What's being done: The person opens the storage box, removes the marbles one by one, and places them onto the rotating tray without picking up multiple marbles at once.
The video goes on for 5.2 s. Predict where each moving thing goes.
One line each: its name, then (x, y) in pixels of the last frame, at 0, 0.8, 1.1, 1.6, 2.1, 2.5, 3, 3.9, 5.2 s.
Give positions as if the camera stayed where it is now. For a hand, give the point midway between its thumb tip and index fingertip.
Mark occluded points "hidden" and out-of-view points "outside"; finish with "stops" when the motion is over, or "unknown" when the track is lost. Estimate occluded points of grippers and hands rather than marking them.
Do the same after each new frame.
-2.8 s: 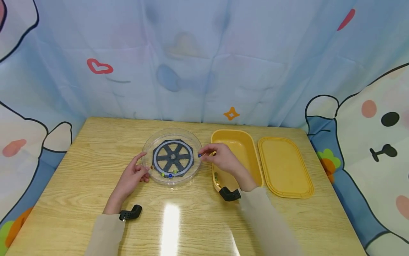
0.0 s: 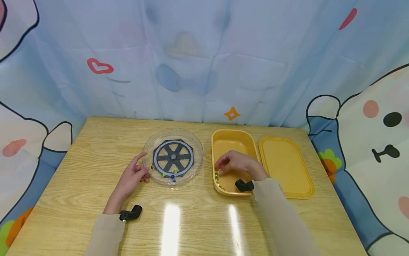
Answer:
dark green glass marble: (217, 173) (217, 174) (217, 173) (219, 163) (221, 156) (216, 152) (204, 151) (186, 154) hidden
right hand: (228, 169) (228, 173) (228, 172) (230, 164) (232, 156) (226, 153) (216, 152) (198, 154) (223, 152)

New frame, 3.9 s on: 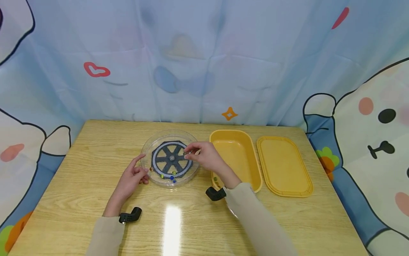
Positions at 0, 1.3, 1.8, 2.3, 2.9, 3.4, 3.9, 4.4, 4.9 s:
green swirl glass marble: (215, 179) (215, 179) (215, 179) (216, 178) (217, 176) (219, 166) (209, 161) (198, 153) (189, 154)
right hand: (196, 154) (221, 152) (226, 170) (227, 176) (227, 173) (229, 165) (221, 160) (210, 154) (201, 154)

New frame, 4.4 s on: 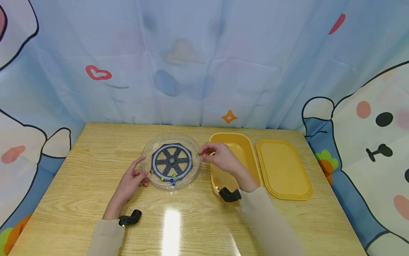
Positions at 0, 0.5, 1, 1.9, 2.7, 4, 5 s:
green swirl glass marble: (198, 155) (189, 156) (185, 159) (180, 166) stops
clear pale glass marble: (217, 188) (217, 188) (217, 188) (217, 188) (217, 188) (217, 181) (209, 160)
right hand: (211, 156) (201, 156) (197, 158) (218, 152) (229, 181) (228, 179) (220, 158)

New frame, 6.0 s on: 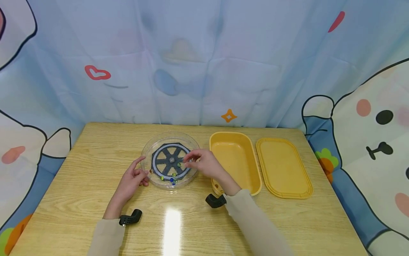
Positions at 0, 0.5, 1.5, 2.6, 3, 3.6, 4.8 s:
reddish brown glass marble: (216, 186) (216, 186) (216, 186) (216, 185) (216, 184) (216, 177) (214, 164)
right hand: (196, 161) (195, 163) (225, 157) (228, 184) (228, 184) (228, 175) (225, 164)

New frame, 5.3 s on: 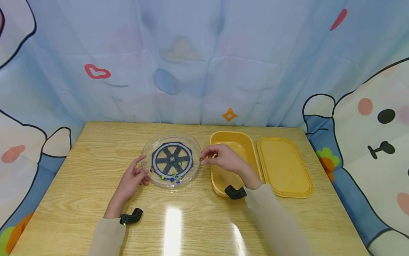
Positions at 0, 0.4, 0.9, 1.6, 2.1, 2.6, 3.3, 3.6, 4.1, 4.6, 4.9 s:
reddish brown glass marble: (201, 159) (191, 158) (186, 161) (183, 163) (183, 168) stops
yellow glass marble: (222, 191) (222, 191) (222, 191) (222, 191) (222, 191) (222, 191) (222, 191) (219, 186) (215, 174) stops
right hand: (213, 160) (203, 158) (199, 160) (197, 161) (202, 157) (222, 159) (238, 184) (232, 185) (227, 174) stops

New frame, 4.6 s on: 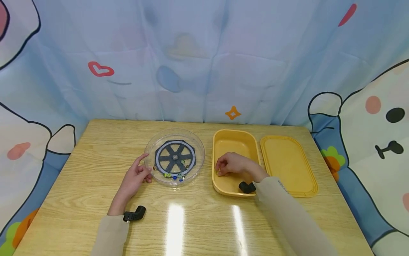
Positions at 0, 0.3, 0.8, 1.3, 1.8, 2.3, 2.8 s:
yellow glass marble: (218, 171) (220, 172) (222, 172) (225, 162) (214, 150) (194, 157) (190, 160)
right hand: (229, 171) (231, 172) (233, 171) (234, 161) (225, 150) (205, 156) (202, 160)

